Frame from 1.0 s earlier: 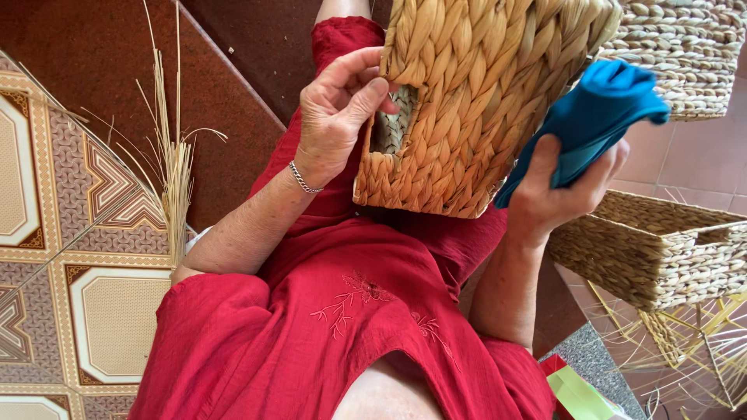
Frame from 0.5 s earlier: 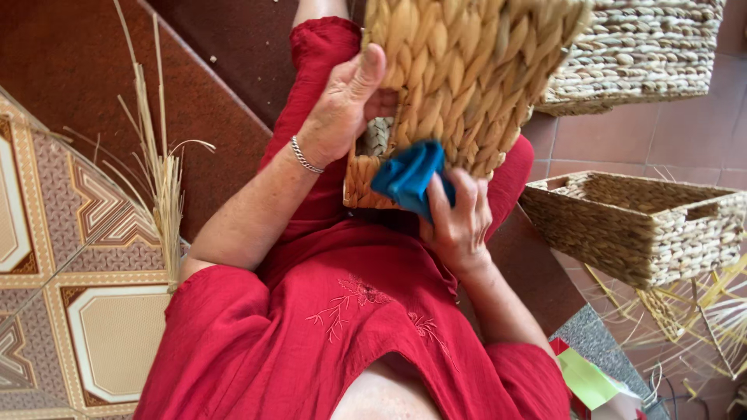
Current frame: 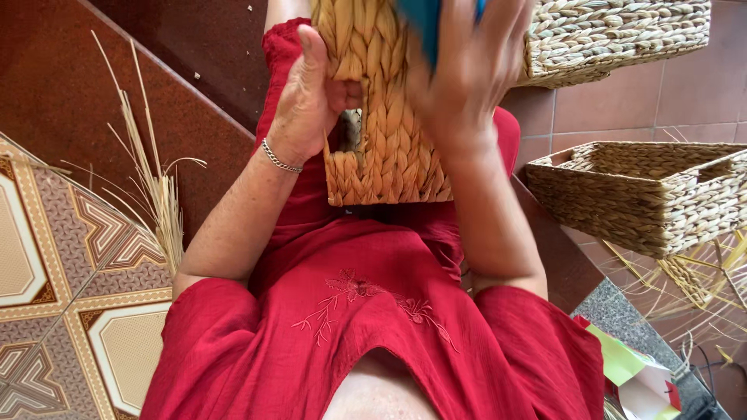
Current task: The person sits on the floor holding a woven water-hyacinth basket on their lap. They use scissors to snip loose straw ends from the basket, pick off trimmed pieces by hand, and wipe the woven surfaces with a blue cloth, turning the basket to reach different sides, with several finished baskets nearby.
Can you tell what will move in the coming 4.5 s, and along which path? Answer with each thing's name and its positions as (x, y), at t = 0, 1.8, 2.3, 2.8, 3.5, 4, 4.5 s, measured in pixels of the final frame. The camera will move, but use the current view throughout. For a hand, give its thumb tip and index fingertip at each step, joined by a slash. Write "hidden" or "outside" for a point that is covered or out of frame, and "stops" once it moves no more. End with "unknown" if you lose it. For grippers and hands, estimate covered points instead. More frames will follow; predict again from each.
woven water-hyacinth basket: (394, 99) (386, 118) (409, 109) (391, 117) (397, 90) (414, 93) (390, 113)
blue cloth: (430, 21) hidden (412, 147) (402, 102) (384, 19) (371, 194) hidden
left hand: (307, 35)/(363, 41) (332, 92)/(369, 91) (305, 81)/(382, 95) (293, 78)/(380, 93) (300, 72)/(385, 85) (295, 68)/(383, 79) (286, 83)/(367, 91)

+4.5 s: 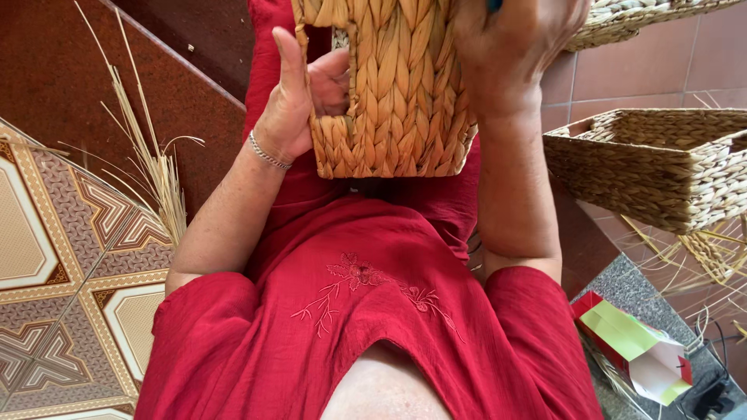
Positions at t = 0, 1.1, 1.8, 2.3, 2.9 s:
woven water-hyacinth basket: (394, 79) (406, 37) (412, 2) (389, 21) (432, 5)
blue cloth: hidden (513, 72) (401, 71) outside (535, 65)
left hand: (277, 48)/(369, 56) outside/(354, 11) (333, 89)/(385, 96) (326, 79)/(332, 117) outside/(330, 29)

